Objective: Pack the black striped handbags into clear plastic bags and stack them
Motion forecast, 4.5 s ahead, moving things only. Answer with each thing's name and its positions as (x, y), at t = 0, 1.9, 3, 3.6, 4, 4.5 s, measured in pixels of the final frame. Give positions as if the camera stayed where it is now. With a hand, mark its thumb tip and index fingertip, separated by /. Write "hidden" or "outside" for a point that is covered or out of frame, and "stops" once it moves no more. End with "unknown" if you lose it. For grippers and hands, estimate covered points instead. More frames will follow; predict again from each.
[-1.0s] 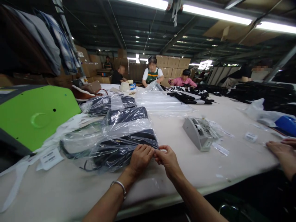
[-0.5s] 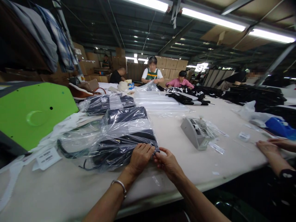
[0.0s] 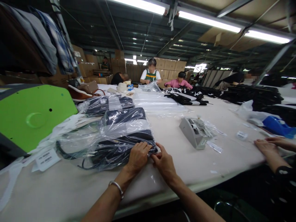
black striped handbag in clear plastic bag: (120, 139) (127, 143) (121, 144) (113, 145) (110, 150) (109, 150)
left hand: (148, 149)/(152, 147) (92, 155)/(100, 149) (156, 160)/(160, 152) (151, 178)/(150, 175) (142, 166)/(140, 161) (142, 165)/(138, 161)
right hand: (153, 155)/(155, 144) (171, 154)/(170, 151) (157, 155)/(159, 152) (152, 150)/(154, 151) (144, 162)/(144, 161) (144, 160)/(141, 162)

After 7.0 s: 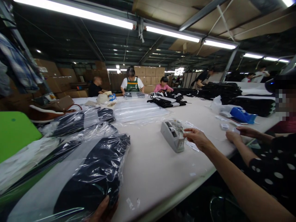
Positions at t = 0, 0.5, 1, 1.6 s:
black striped handbag in clear plastic bag: hidden (66, 181) (62, 184) (60, 183)
piece of clear tape: (182, 133) (185, 153) (112, 191) (115, 193)
right hand: (182, 136)/(183, 132) (180, 151)/(182, 152) (112, 189)/(116, 181) (115, 198)/(121, 185)

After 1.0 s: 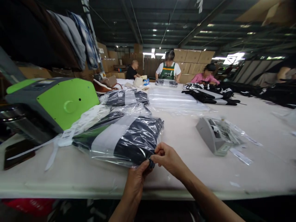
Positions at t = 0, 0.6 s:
right hand: (153, 157)/(155, 153) (154, 165)/(158, 158)

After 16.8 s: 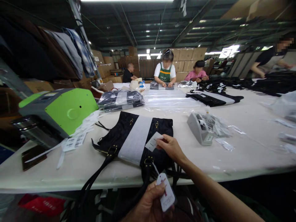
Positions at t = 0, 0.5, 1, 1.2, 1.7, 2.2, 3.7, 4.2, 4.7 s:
black striped handbag with gold buckles: (136, 139) (136, 139) (136, 139) (136, 139) (135, 137) (136, 137) (137, 141) (138, 141) (143, 136)
white hang tag: hidden (152, 197) (156, 153) (155, 147) (152, 151) (153, 147) stops
right hand: (157, 141)/(157, 144) (152, 177)/(144, 168) (156, 150)/(159, 153) (156, 145)/(157, 146) (146, 147)/(144, 147) (147, 159)/(144, 160) (154, 130)/(154, 131) (167, 138)/(170, 138) (172, 138)/(177, 142)

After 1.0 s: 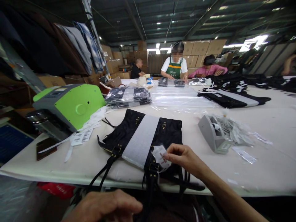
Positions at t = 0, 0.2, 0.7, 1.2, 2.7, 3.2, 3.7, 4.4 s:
black striped handbag with gold buckles: (142, 141) (142, 141) (141, 139) (141, 138) (142, 141) (143, 141) (148, 137) (154, 133)
white hang tag: (162, 158) (161, 150) (158, 155) (159, 150) stops
right hand: (163, 157)/(166, 160) (162, 149)/(164, 150) (152, 151)/(150, 151) (152, 163)/(148, 163) (161, 131)/(160, 133) (175, 142)/(178, 142) (181, 142)/(186, 147) (189, 139)/(190, 140)

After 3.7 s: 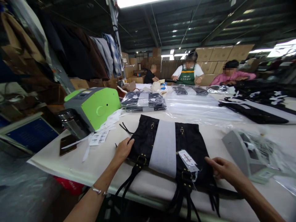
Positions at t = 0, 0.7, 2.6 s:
black striped handbag with gold buckles: (164, 148) (170, 143) (169, 143)
left hand: (132, 140)/(130, 146) (137, 143)/(135, 141) (144, 121)/(143, 123)
right hand: (202, 159)/(209, 166) (211, 157)/(212, 158) (194, 124)/(197, 129)

